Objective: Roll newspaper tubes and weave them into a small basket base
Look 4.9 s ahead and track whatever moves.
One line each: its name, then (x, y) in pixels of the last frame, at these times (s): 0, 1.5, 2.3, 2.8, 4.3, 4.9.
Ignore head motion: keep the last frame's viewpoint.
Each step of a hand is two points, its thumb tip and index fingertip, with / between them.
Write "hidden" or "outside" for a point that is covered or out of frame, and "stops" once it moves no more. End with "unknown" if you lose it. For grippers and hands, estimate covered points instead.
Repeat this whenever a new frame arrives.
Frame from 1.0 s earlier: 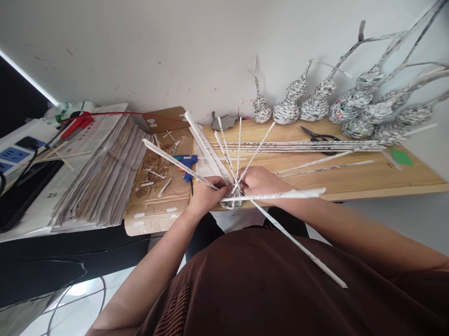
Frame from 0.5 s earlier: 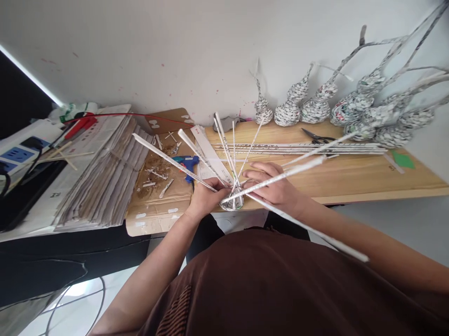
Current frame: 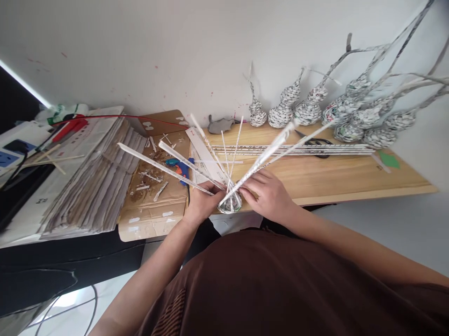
left hand: (227, 194)/(227, 192) (228, 191)/(228, 192) (230, 189)/(231, 189) (228, 189)/(230, 187) (225, 186)/(227, 184) (224, 184)/(225, 183)
right hand: (242, 190)/(240, 189) (237, 188)/(237, 189) (238, 189)/(233, 188) (240, 190)/(235, 190) (232, 180)/(232, 183) (233, 181)/(232, 181)

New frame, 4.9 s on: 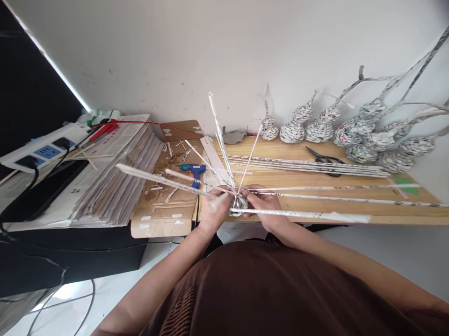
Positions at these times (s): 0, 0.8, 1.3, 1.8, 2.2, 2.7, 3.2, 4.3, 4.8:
woven newspaper basket with long spokes: (239, 204) (245, 199) (252, 195) (257, 194) (246, 208) (244, 212) (242, 209) (242, 217) (241, 212)
left hand: (234, 192)/(235, 192) (230, 199)/(234, 191) (162, 173)/(166, 157) unknown
right hand: (243, 190)/(242, 191) (250, 186)/(249, 187) (256, 183)/(256, 186) (261, 181)/(261, 183) (248, 192)/(247, 195) (245, 196)/(243, 199) (244, 195)/(242, 196) (244, 200)/(239, 203) (242, 201)/(243, 203)

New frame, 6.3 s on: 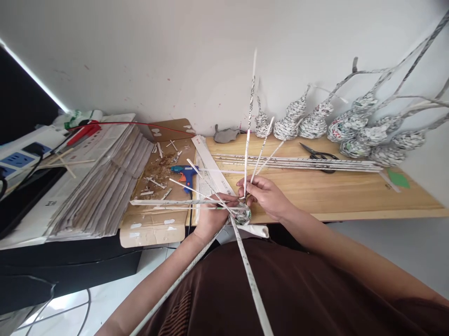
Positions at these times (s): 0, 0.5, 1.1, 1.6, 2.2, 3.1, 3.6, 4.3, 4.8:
left hand: (238, 202)/(236, 200) (234, 201)/(238, 198) (235, 200)/(237, 195) (234, 196)/(232, 187) (235, 197)/(232, 196) (231, 199)/(234, 195) (231, 200)/(234, 194) (228, 199)/(227, 194) (234, 200)/(233, 200)
right hand: (242, 182)/(240, 184) (245, 199)/(244, 197) (249, 197)/(249, 198) (243, 205)/(237, 196) (242, 205)/(235, 198) (241, 196)/(238, 196) (242, 198)/(241, 202) (242, 198)/(241, 202) (238, 201)/(240, 205)

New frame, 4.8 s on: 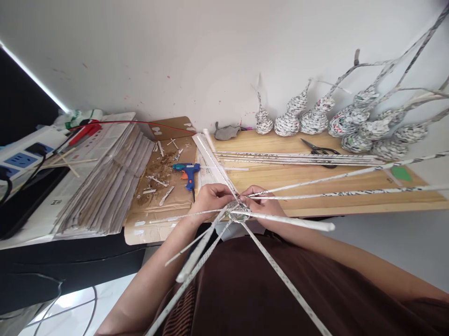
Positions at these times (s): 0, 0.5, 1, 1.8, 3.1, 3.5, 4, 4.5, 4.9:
woven newspaper basket with long spokes: (237, 211) (243, 200) (242, 202) (242, 201) (243, 202) (244, 204) (245, 202) (242, 205) (242, 207)
right hand: (241, 197)/(243, 201) (247, 187)/(247, 192) (249, 188)/(249, 193) (248, 189)/(248, 193) (248, 191)/(246, 195) (249, 191)/(245, 194) (249, 189)/(245, 191) (246, 191)/(242, 193) (245, 193)/(241, 195)

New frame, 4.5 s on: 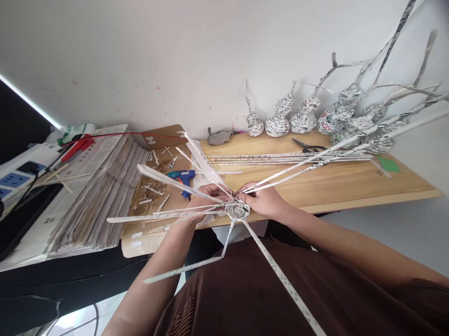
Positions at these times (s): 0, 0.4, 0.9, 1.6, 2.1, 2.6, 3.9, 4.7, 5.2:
right hand: (240, 194)/(237, 197) (240, 196)/(235, 198) (236, 189)/(236, 198) (237, 201)/(236, 195) (234, 196)/(236, 197) (238, 196)/(236, 193) (238, 184)/(239, 186) (236, 191)/(240, 189) (242, 188)/(243, 187)

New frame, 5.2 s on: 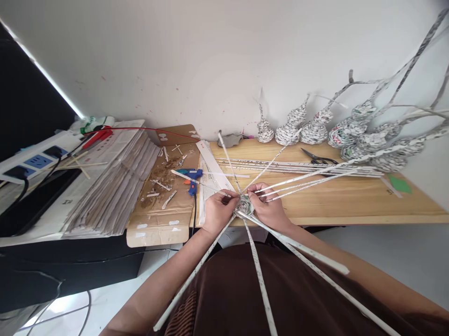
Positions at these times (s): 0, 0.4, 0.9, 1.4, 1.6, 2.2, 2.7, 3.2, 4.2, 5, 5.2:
right hand: (248, 191)/(249, 191) (248, 193)/(247, 191) (269, 194)/(259, 193) (249, 193)/(249, 198) (251, 194)/(250, 197) (257, 196)/(250, 196) (258, 201)/(249, 199) (257, 202)/(248, 199) (255, 207)/(252, 209) (241, 203)/(238, 200) (243, 201)/(238, 198)

